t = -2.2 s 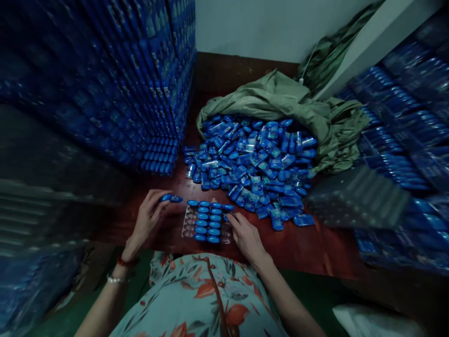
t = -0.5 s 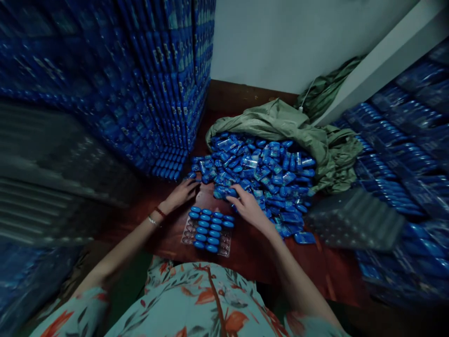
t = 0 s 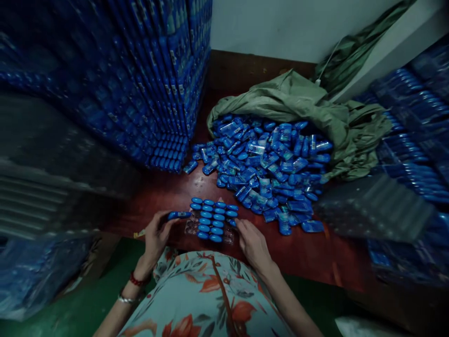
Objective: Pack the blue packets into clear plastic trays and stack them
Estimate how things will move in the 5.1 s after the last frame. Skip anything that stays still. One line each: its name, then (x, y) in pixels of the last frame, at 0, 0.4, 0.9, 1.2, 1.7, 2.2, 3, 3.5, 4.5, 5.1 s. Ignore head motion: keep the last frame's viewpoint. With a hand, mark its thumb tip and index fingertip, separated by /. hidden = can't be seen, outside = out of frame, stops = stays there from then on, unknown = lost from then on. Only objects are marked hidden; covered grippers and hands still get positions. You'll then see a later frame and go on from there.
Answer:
blue packet: (179, 215) (191, 214) (195, 212) hidden hidden hidden (198, 208) stops
blue packet: hidden hidden hidden hidden (269, 194) (260, 193) (186, 218) (197, 215) stops
blue packet: hidden hidden hidden (262, 208) (273, 230) (238, 235) (226, 225) (235, 221) stops
blue packet: (191, 168) (191, 168) (191, 168) (191, 168) (191, 168) (191, 168) (191, 168) (191, 168) (182, 183) (190, 226)
blue packet: hidden hidden hidden hidden hidden (246, 203) (246, 203) (245, 204) (232, 235) (230, 230)
left hand: (174, 218)/(172, 211) (185, 218)/(196, 210) (191, 218)/(201, 212) (209, 204)/(216, 198) (251, 200)/(260, 197) (250, 194)/(256, 185) (182, 226)/(193, 219) (186, 220)/(198, 214) (184, 188)/(185, 180) (182, 231)/(193, 226)
right hand: (241, 230)/(230, 220) (234, 227)/(226, 224) (243, 223)/(237, 212) (252, 204)/(260, 203) (267, 230)/(271, 227) (244, 236)/(232, 228) (235, 230)/(228, 225) (250, 213)/(241, 205) (241, 243)/(229, 233) (237, 235)/(225, 227)

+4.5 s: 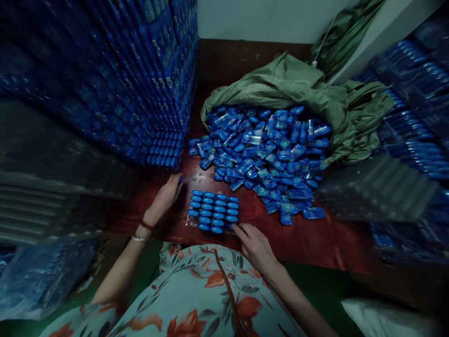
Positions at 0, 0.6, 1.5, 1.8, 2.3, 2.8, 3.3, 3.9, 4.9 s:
clear plastic tray: (213, 213) (213, 213) (213, 213) (213, 213) (204, 201) (216, 202) (214, 205) stops
blue packet: (180, 180) (189, 221) (190, 216) (192, 210) stops
blue packet: (232, 227) (230, 222) (231, 216) stops
blue packet: hidden hidden hidden hidden hidden hidden (205, 162) (172, 217) (192, 217)
blue packet: hidden hidden hidden hidden hidden hidden hidden (242, 184) (243, 235)
left hand: (181, 184)/(183, 177) (182, 227)/(193, 221) (183, 222)/(194, 215) (188, 217)/(198, 210) (193, 202)/(193, 185) (207, 190)/(210, 177) (207, 167)/(205, 159) (171, 218)/(170, 214) (185, 220)/(195, 221)
right hand: (242, 234)/(230, 225) (237, 227)/(225, 220) (245, 249)/(242, 248) (234, 218)/(231, 202) (210, 200)/(213, 182) (246, 187)/(234, 175) (246, 194)/(242, 187) (247, 188)/(244, 178) (249, 228)/(249, 220)

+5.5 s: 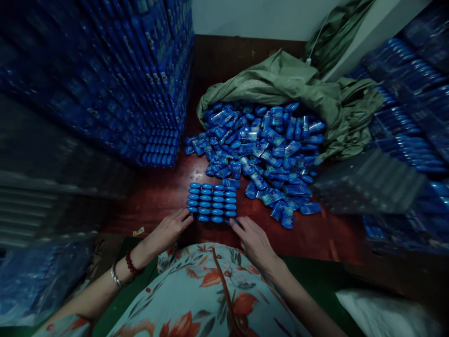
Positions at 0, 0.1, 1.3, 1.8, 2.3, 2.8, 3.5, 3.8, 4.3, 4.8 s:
clear plastic tray: (211, 203) (211, 203) (207, 205) (141, 146) (152, 139) stops
clear plastic tray: hidden hidden hidden hidden hidden hidden (366, 203) (384, 227) (221, 219) (221, 225)
left hand: (184, 222)/(192, 223) (186, 225)/(193, 226) (173, 197)/(182, 187) (150, 172)/(126, 167) (182, 160)/(150, 155) (219, 195)/(207, 173) (330, 207)/(357, 203) (260, 194)/(259, 179) (213, 227)/(216, 211) (216, 235)/(224, 221)
right hand: (244, 231)/(228, 221) (238, 229)/(224, 223) (230, 206)/(232, 194) (163, 109)/(162, 108) (161, 128)/(171, 117) (349, 188)/(385, 174) (346, 217)/(349, 203) (390, 249)/(391, 241) (280, 219)/(292, 209) (259, 187)/(275, 178)

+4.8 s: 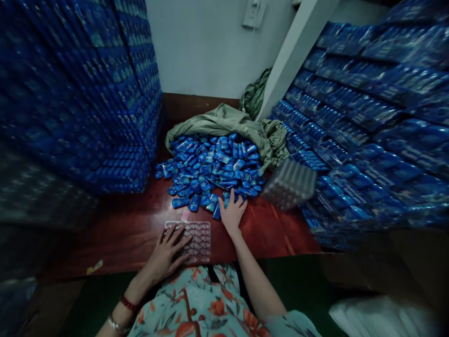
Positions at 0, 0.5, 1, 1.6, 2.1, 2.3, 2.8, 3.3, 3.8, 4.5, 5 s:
clear plastic tray: (188, 242) (191, 243) (188, 233) (188, 233) (188, 233) (188, 233) (188, 233) (188, 233) (188, 233) (188, 233) (179, 216)
blue packet: hidden hidden (181, 197) (175, 196) (179, 197) (179, 201) (175, 195) (172, 188) stops
blue packet: hidden hidden (203, 194) (203, 196) (201, 194) (192, 196) (187, 195) (182, 193) stops
blue packet: hidden (170, 204) (170, 204) (170, 204) (170, 204) (170, 204) (170, 204) (169, 202) (149, 216) (176, 215) (175, 205)
blue packet: hidden hidden hidden (189, 206) (189, 206) (189, 206) (189, 206) (187, 204) (210, 190) (189, 209) (181, 199)
left hand: (184, 255)/(191, 237) (178, 229)/(182, 219) (186, 209)/(190, 198) (178, 224)/(181, 216) (176, 228)/(183, 220) (173, 231)/(183, 222) (183, 229)/(192, 225) (170, 205)/(170, 200) (150, 219)/(152, 214) (173, 229)/(181, 222) (173, 213)/(181, 205)
right hand: (220, 199)/(233, 190) (221, 197)/(226, 190) (207, 198)/(209, 190) (211, 209)/(211, 205) (212, 217)/(211, 215) (206, 221)/(201, 216) (200, 225)/(191, 218) (194, 204)/(186, 204) (211, 201)/(207, 194) (196, 226)/(187, 223) (211, 211)/(206, 203)

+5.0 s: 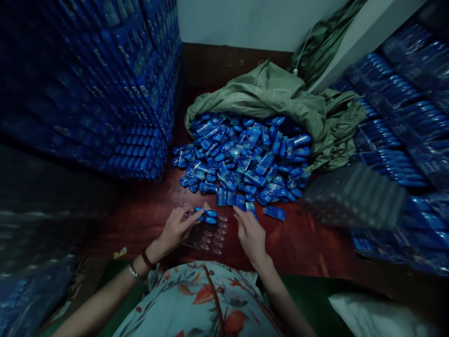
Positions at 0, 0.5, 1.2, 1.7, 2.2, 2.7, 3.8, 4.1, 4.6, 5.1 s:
clear plastic tray: (202, 231) (197, 231) (197, 231) (197, 231) (197, 231) (197, 231) (197, 231) (196, 220) (201, 221) (201, 221)
blue packet: (186, 182) (187, 182) (193, 226) (193, 226) (192, 219) stops
blue packet: (250, 209) (241, 208) (212, 230) (206, 228) (206, 218) stops
blue packet: hidden (219, 197) (219, 197) (219, 197) (220, 190) (190, 197) (194, 223) (192, 226) stops
blue packet: hidden (229, 198) (229, 198) (229, 198) (229, 195) (211, 238) (205, 225) stops
blue packet: hidden hidden hidden hidden hidden hidden hidden hidden (181, 191) (183, 243)
blue packet: hidden hidden hidden hidden hidden hidden hidden hidden (206, 189) (214, 233)
left hand: (193, 215)/(203, 206) (196, 190)/(198, 185) (187, 234)/(198, 227) (196, 235)/(203, 229) (218, 194)/(227, 184) (192, 195)/(195, 189) (195, 232)/(203, 225) (186, 201)/(190, 196) (187, 193)/(184, 186) (175, 249)/(178, 240)
right hand: (237, 217)/(232, 205) (233, 211)/(240, 202) (218, 236)/(206, 228) (216, 231)/(208, 222) (226, 200)/(230, 189) (216, 241)/(216, 232) (211, 231)/(203, 223) (221, 202)/(209, 198) (217, 191)/(210, 184) (225, 239)/(217, 230)

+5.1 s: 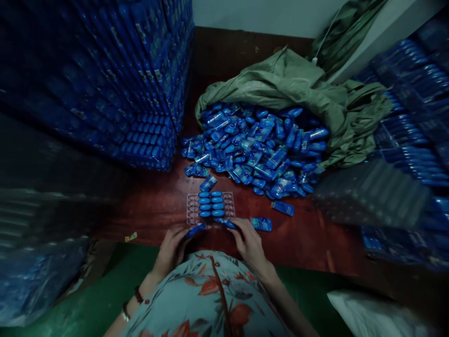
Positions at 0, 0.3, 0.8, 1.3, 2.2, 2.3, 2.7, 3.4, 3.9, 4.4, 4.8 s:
blue packet: (196, 230) (201, 224) (204, 221) stops
blue packet: (199, 171) (199, 171) (199, 171) (195, 171) (191, 231) (192, 229) (201, 229) (205, 219) stops
blue packet: (208, 183) (208, 183) (208, 183) (207, 183) (224, 227) (224, 228) (220, 232) (218, 222) stops
blue packet: hidden hidden hidden hidden (192, 170) (192, 170) (192, 170) (192, 170) (193, 174) (182, 195) (187, 185)
blue packet: (261, 224) (261, 224) (261, 224) (261, 224) (261, 224) (261, 224) (261, 224) (261, 224) (262, 224) (254, 216) (241, 192)
left hand: (185, 237)/(188, 228) (196, 234)/(207, 224) (205, 233)/(213, 226) (199, 173)/(201, 166) (184, 231)/(181, 224) (188, 232)/(186, 226) (195, 241)/(206, 229) (189, 198)/(190, 185) (191, 178)/(188, 172) (181, 200)/(180, 190) (182, 189)/(184, 184)
right hand: (234, 230)/(227, 221) (225, 230)/(213, 225) (229, 213)/(218, 207) (211, 183)/(202, 179) (229, 232)/(226, 224) (232, 231)/(231, 224) (233, 241)/(218, 231) (254, 231)/(244, 220) (261, 225)/(264, 220) (256, 221)/(253, 212) (244, 193)/(242, 190)

